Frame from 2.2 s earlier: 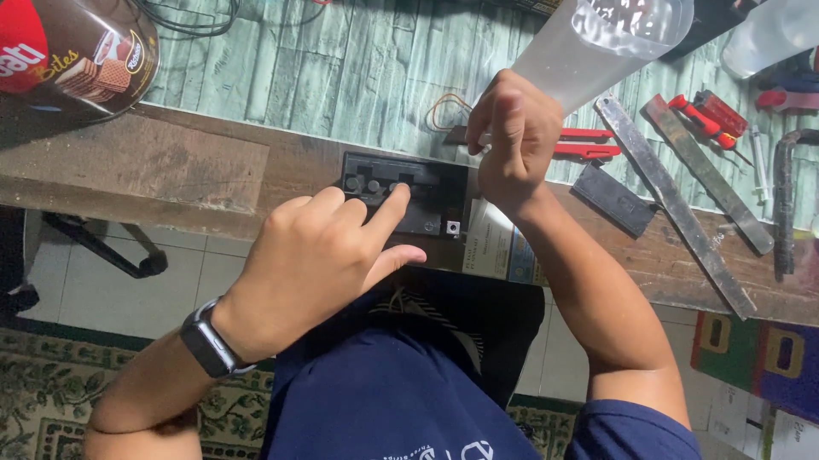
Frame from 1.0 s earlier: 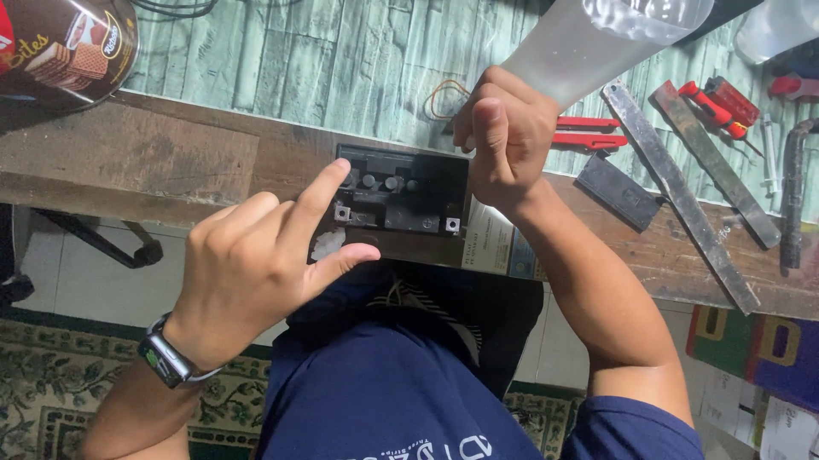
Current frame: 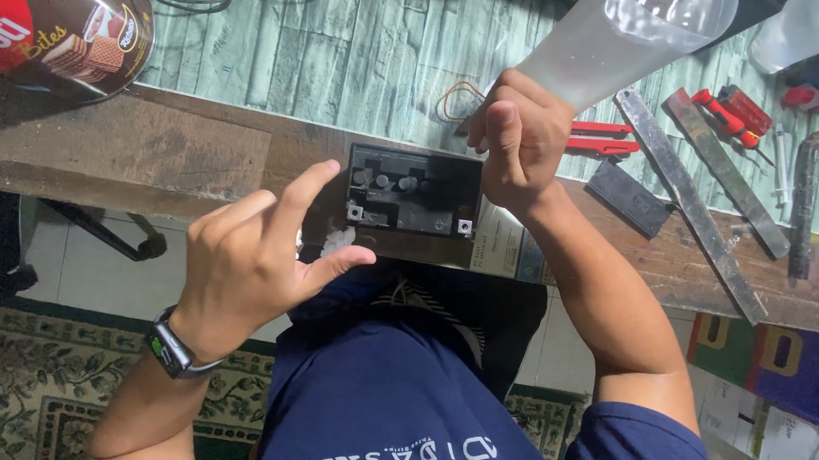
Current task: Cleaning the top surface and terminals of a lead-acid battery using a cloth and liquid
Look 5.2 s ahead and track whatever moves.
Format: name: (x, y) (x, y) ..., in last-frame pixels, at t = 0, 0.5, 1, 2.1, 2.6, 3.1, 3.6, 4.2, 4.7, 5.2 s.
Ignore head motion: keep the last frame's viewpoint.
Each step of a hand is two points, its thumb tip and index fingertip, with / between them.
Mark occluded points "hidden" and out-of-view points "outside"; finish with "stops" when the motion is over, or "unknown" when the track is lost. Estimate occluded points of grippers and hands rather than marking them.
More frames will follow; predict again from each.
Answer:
crumpled white tissue: (338, 240) (338, 240) (338, 240) (342, 209) (354, 196) (351, 196) (362, 200) stops
left hand: (372, 259)/(328, 165) (365, 267)/(335, 186) (258, 227)/(291, 233) (341, 214)/(341, 200) (347, 200)/(355, 186) (342, 202)/(349, 182) (356, 203)/(351, 190) (306, 205)/(344, 204) (307, 191)/(318, 222) (325, 191)/(329, 228)

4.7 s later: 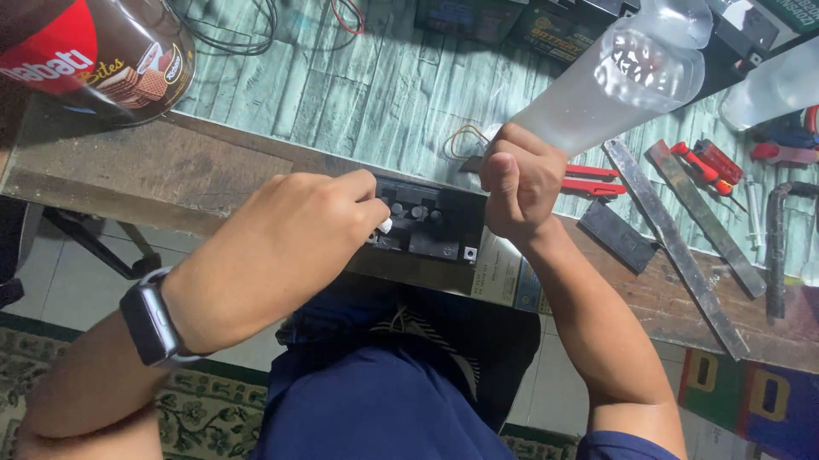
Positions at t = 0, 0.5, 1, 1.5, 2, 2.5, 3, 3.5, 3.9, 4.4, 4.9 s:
left hand: (332, 214)/(340, 242) (349, 214)/(351, 248) (365, 189)/(356, 225) (357, 216)/(351, 228) (357, 201)/(350, 224) (337, 222)/(347, 250) (349, 211)/(358, 231) (352, 214)/(353, 242) (346, 215)/(349, 243) (341, 210)/(350, 240) (326, 206)/(344, 238)

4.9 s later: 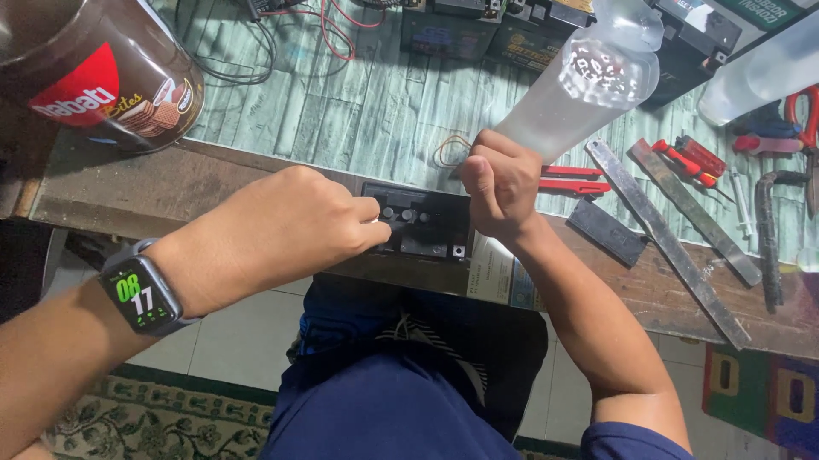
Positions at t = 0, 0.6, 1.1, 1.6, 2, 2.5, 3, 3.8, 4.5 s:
left hand: (321, 211)/(337, 240) (323, 213)/(334, 241) (320, 218)/(334, 244) (338, 219)/(342, 241) (340, 216)/(338, 242) (339, 203)/(343, 232) (360, 184)/(352, 217) (364, 195)/(389, 177) (357, 223)/(374, 170)

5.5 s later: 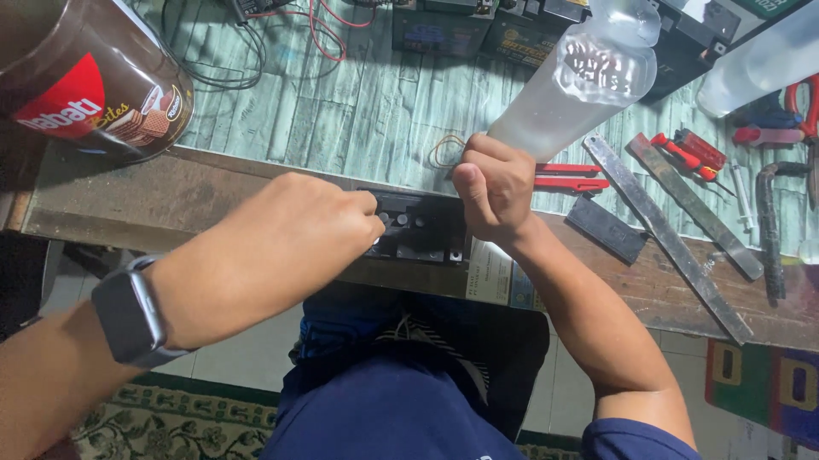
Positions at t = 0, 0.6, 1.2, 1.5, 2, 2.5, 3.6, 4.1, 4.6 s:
crumpled white tissue: (376, 240) (373, 239) (370, 238) (368, 238) (330, 259) (289, 281) hidden hidden hidden
left hand: (323, 233)/(337, 256) (349, 229)/(333, 264) (340, 222)/(333, 260) (330, 220)/(331, 259) (328, 231)/(359, 218) (303, 270)/(312, 279) (385, 259)/(344, 248) (392, 265)/(350, 238) (392, 263)/(349, 241)

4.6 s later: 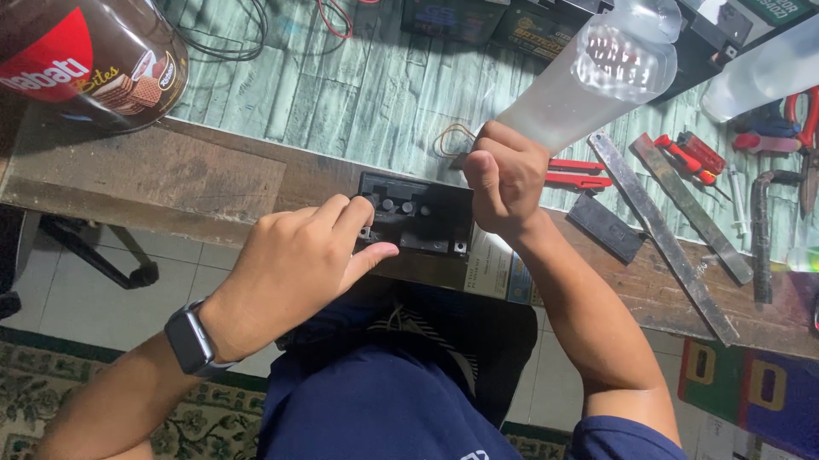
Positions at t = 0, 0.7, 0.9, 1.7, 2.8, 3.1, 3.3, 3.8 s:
left hand: (396, 253)/(352, 228) (379, 262)/(354, 162) (385, 267)/(364, 173) (381, 260)/(359, 169) stops
right hand: (480, 149)/(490, 186) (485, 144)/(476, 183) (501, 140)/(491, 183) (292, 323)/(347, 292) (389, 324)/(451, 319) (379, 301)/(432, 295) (375, 303)/(422, 293) (460, 297)/(504, 293)

